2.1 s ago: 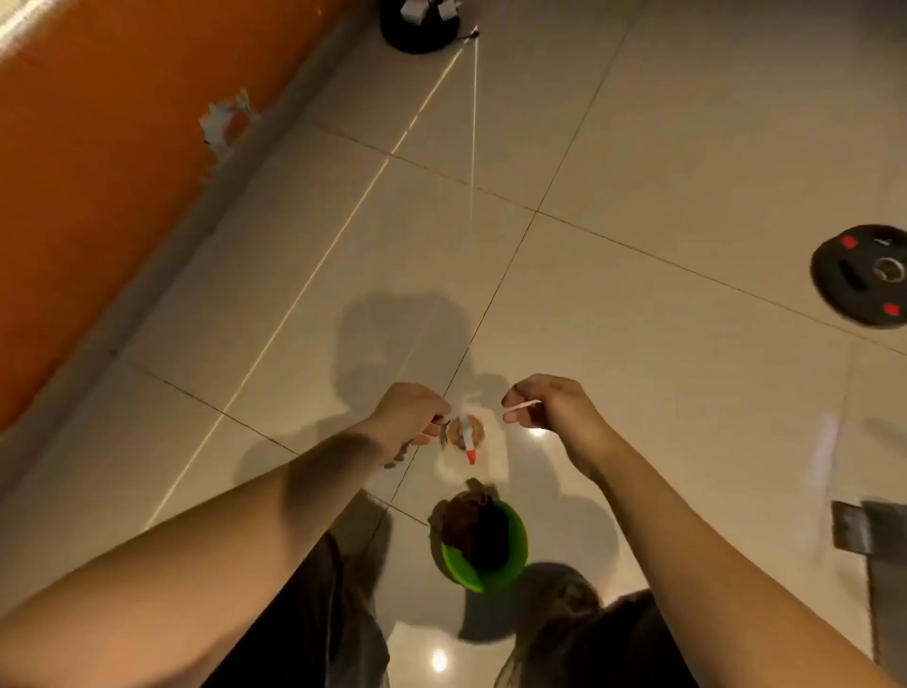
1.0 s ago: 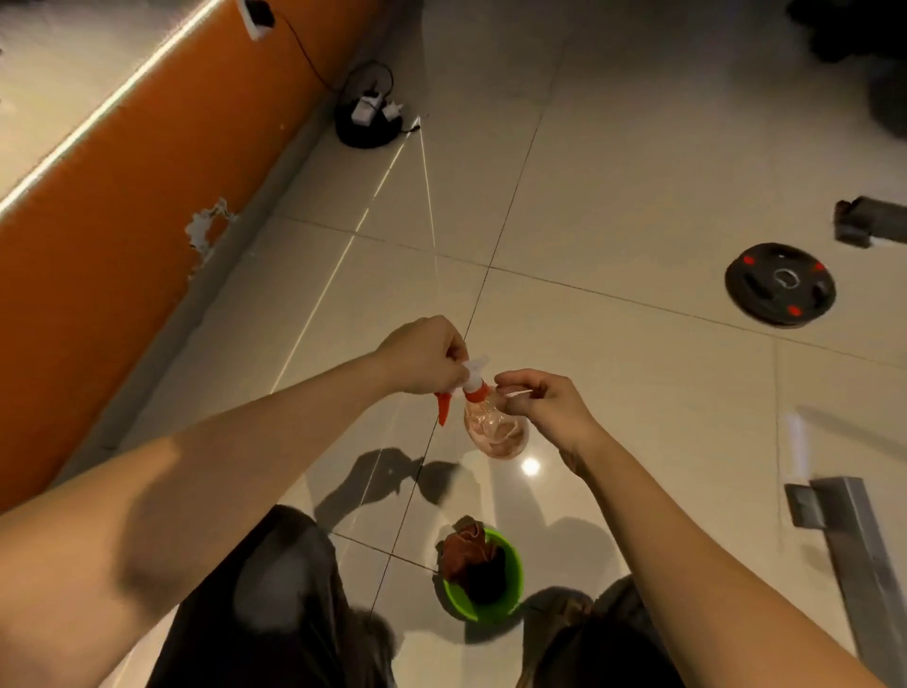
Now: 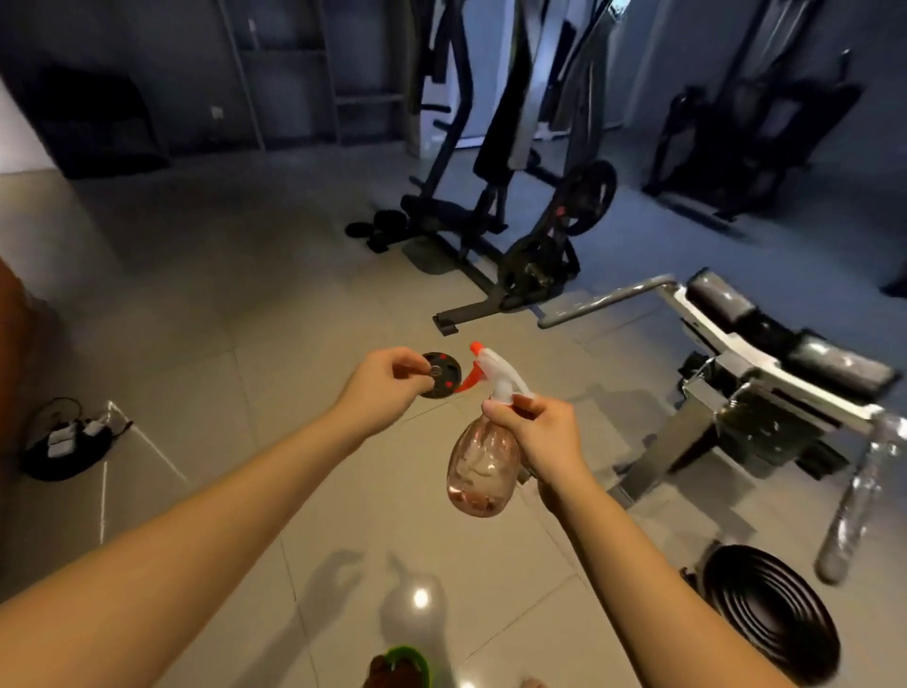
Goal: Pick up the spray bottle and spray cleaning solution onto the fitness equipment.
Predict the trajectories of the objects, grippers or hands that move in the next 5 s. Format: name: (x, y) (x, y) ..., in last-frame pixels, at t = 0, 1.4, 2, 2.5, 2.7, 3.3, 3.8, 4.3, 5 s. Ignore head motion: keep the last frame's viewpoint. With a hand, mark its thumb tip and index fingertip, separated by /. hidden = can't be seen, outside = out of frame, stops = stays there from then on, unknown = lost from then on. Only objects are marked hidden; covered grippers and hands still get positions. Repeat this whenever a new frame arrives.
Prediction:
clear pink spray bottle with white and red trigger: (486, 447) (544, 292) (534, 291) (543, 280) (533, 281) (482, 296) (515, 301) (549, 278) (500, 294)
left hand: (437, 379)/(436, 369) (531, 295)/(548, 299) (526, 292)/(542, 299) (536, 274)/(553, 287) (526, 276)/(544, 287) (477, 294)/(490, 307) (507, 298)/(523, 308) (542, 275)/(558, 285) (493, 289)/(508, 306)
right hand: (483, 407)/(489, 408) (558, 267)/(570, 272) (552, 266)/(561, 278) (565, 254)/(573, 265) (554, 255)/(565, 267) (503, 277)/(512, 287) (535, 280)/(543, 290) (569, 251)/(576, 264) (524, 275)/(528, 288)

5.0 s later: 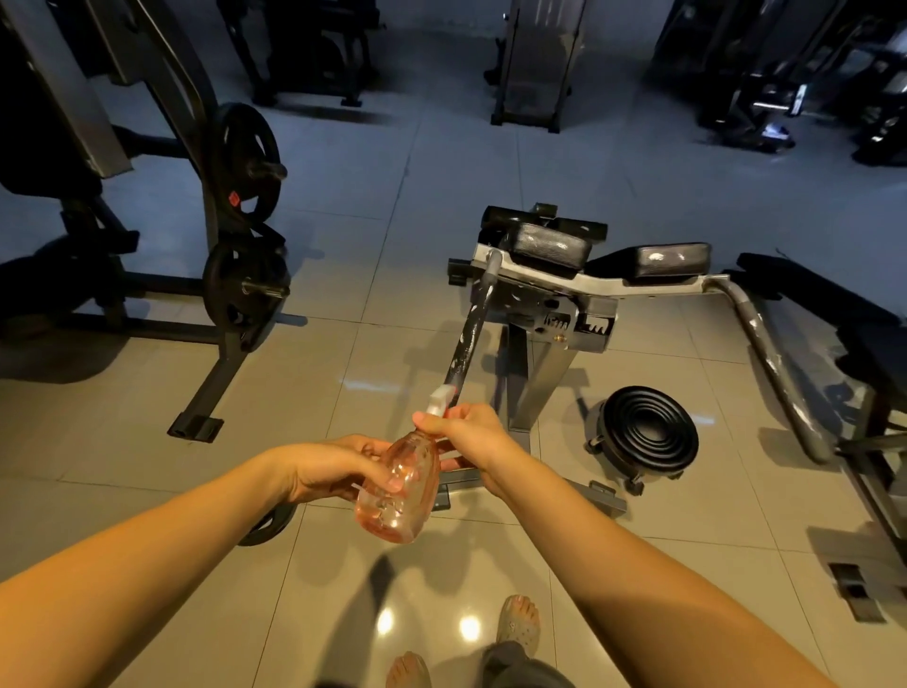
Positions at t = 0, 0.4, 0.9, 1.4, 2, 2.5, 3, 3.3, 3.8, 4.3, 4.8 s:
clear pink spray bottle with white and red trigger: (405, 475) (507, 448) (592, 341) (624, 318) (687, 323) (733, 361) (838, 438) (886, 495) outside outside outside
left hand: (405, 489)/(420, 471) (509, 468)/(515, 441) (604, 359)/(587, 336) (643, 325)/(621, 318) (701, 335)/(689, 323) (744, 376)/(733, 357) (855, 455)/(831, 429) outside/(866, 484) outside/(899, 543) outside outside
right hand: (412, 417)/(425, 424) (515, 391)/(526, 388) (587, 296)/(585, 290) (620, 276)/(616, 280) (697, 277)/(694, 282) (749, 314)/(744, 313) (836, 387)/(829, 385) (879, 441)/(857, 431) outside/(879, 496) outside outside

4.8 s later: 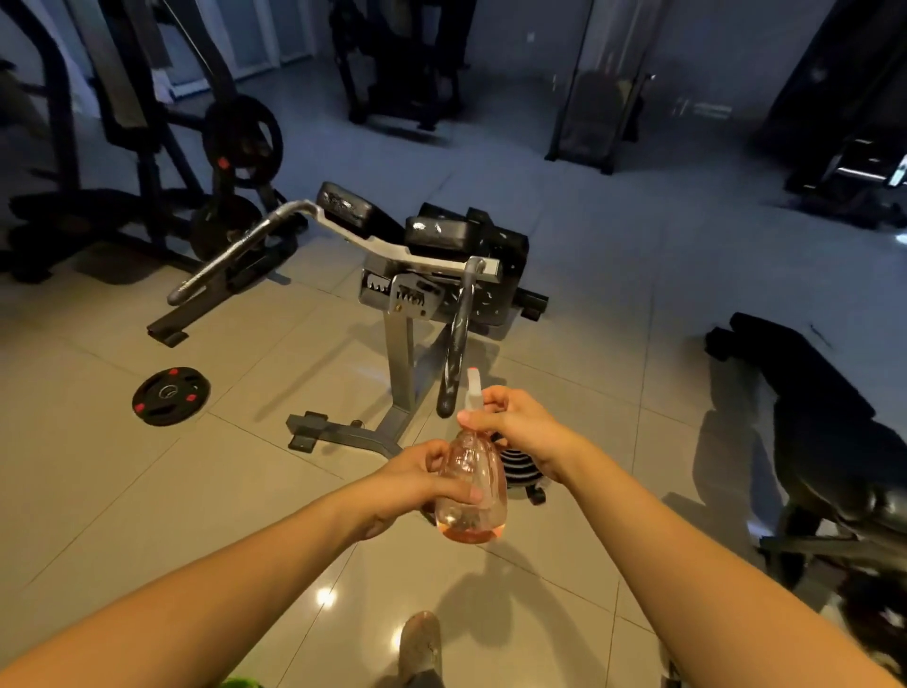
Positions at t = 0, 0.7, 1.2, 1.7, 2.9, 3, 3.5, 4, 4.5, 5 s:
clear pink spray bottle with white and red trigger: (471, 472) (490, 347) (538, 276) (567, 271) (566, 217) (569, 214) (559, 203) (496, 178) (494, 184) (470, 166)
left hand: (483, 496)/(475, 458) (502, 358)/(491, 346) (553, 276)/(534, 280) (581, 268)/(567, 273) (580, 204)/(560, 215) (584, 203)/(560, 216) (574, 198)/(550, 206) (511, 160)/(486, 182) (508, 168)/(490, 185) (483, 157)/(461, 170)
right hand: (458, 417)/(463, 410) (477, 302)/(477, 299) (518, 240)/(524, 246) (548, 241)/(542, 247) (538, 201)/(533, 211) (542, 197)/(537, 208) (536, 182)/(526, 191) (469, 165)/(465, 171) (468, 172)/(461, 183) (450, 152)/(439, 160)

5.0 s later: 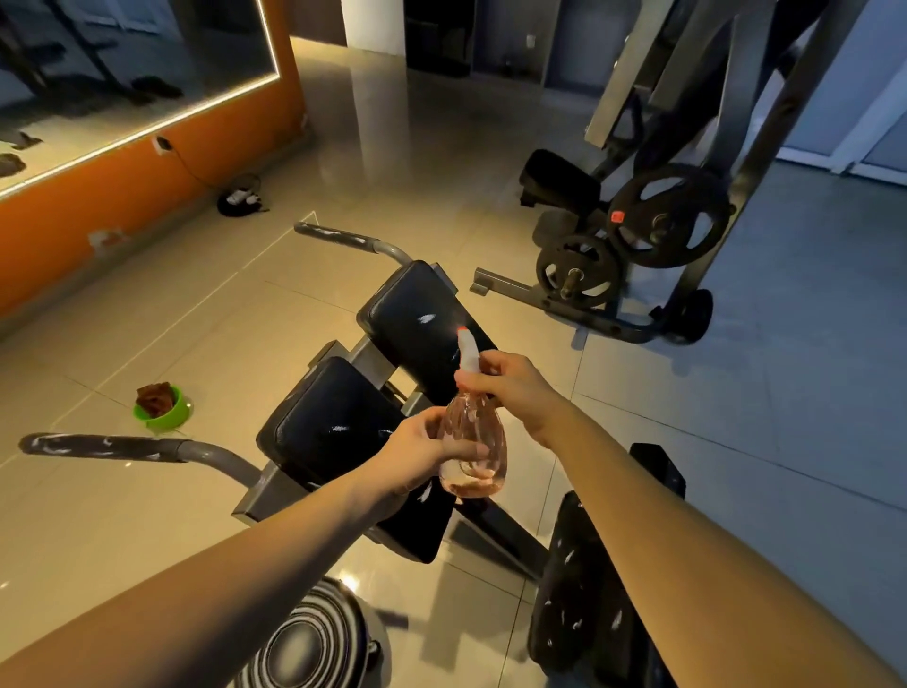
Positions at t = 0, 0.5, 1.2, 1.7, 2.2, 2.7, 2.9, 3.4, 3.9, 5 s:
clear pink spray bottle with white and red trigger: (472, 430) (504, 520) (587, 570) (549, 632) outside (480, 666) (484, 657) (498, 626) (505, 591) (492, 630)
left hand: (489, 448)/(472, 418) (503, 553)/(508, 511) (600, 614)/(584, 553) (547, 685)/(555, 620) outside/(485, 685) outside/(490, 653) (465, 686)/(495, 647) (486, 657)/(510, 615) (494, 613)/(515, 578) (468, 653)/(494, 622)
right hand: (455, 373)/(457, 367) (508, 462)/(519, 455) (593, 527)/(608, 525) (565, 592)/(587, 591) (499, 662)/(530, 663) (486, 640)/(531, 635) (485, 634)/(522, 635) (499, 604)/(524, 606) (507, 566)/(531, 565) (509, 614)/(531, 625)

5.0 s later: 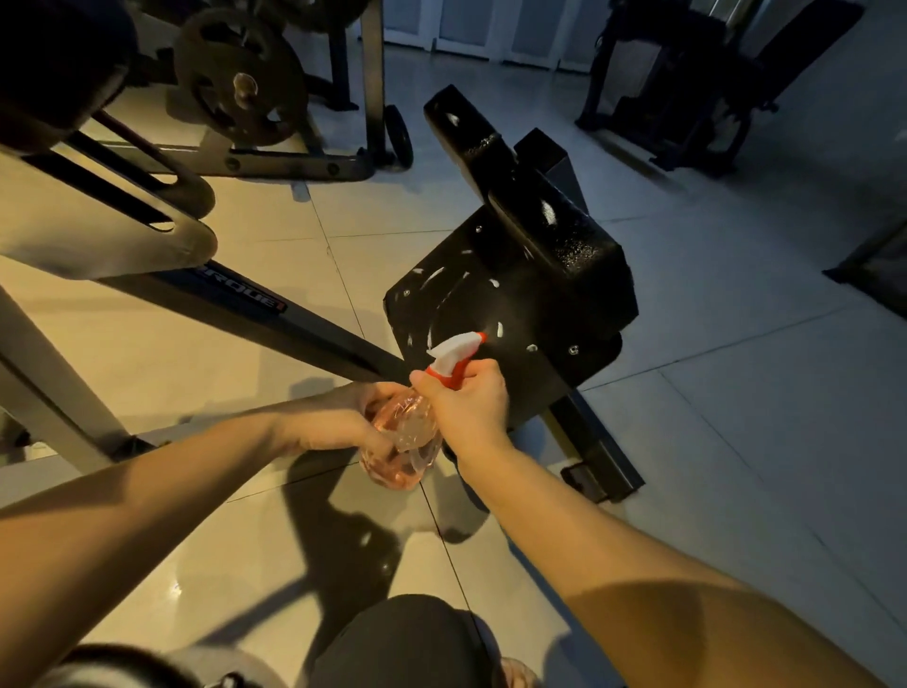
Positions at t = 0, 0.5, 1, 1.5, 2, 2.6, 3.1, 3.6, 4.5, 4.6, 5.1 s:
clear pink spray bottle with white and red trigger: (408, 426) (371, 491) (372, 446) (408, 399) (383, 408) (401, 402) (404, 458) (355, 489) (402, 391) (446, 333) outside
left hand: (396, 474)/(403, 431) (368, 521)/(391, 482) (378, 478)/(386, 435) (417, 423)/(414, 390) (403, 429)/(388, 397) (402, 421)/(404, 387) (392, 488)/(409, 451) (346, 508)/(371, 476) (396, 448)/(400, 374) (454, 403)/(439, 322) outside
right hand: (418, 376)/(454, 369) (373, 433)/(407, 432) (371, 391)/(394, 391) (400, 345)/(416, 345) (370, 355)/(386, 347) (396, 347)/(428, 344) (418, 405)/(462, 400) (373, 437)/(404, 435) (393, 318)/(432, 307) (427, 252)/(471, 244) outside

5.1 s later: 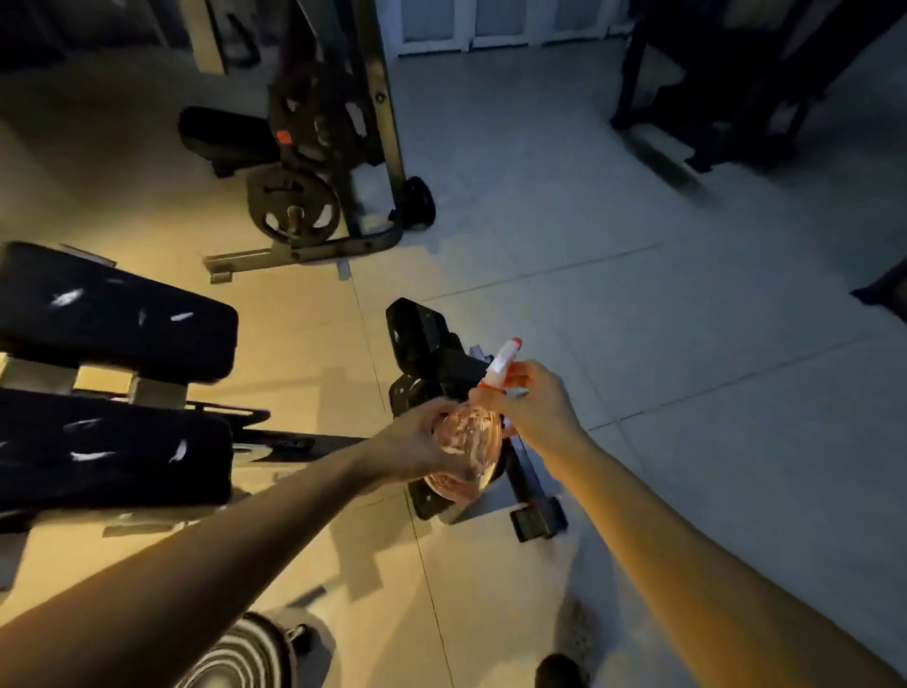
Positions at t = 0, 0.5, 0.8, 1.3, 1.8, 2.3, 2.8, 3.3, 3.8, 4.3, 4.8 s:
clear pink spray bottle with white and red trigger: (469, 438) (655, 278) (641, 195) (572, 120) (516, 135) (467, 202) (435, 205) (353, 170) (270, 212) (177, 183) (71, 143)
left hand: (476, 474)/(469, 411) (686, 308)/(638, 264) (670, 219)/(622, 192) (593, 135)/(555, 135) (534, 135)/(503, 149) (477, 192)/(457, 218) (441, 191)/(431, 217) (362, 164)/(349, 186) (280, 199)/(265, 226) (185, 169)/(168, 199) (79, 131)/(66, 159)
right hand: (471, 387)/(494, 366) (646, 243)/(644, 214) (634, 160)/(624, 135) (566, 81)/(535, 86) (502, 122)/(482, 124) (456, 203)/(445, 211) (427, 207)/(423, 222) (342, 156)/(334, 184) (250, 209)/(242, 227) (150, 179)/(143, 194) (36, 133)/(29, 150)

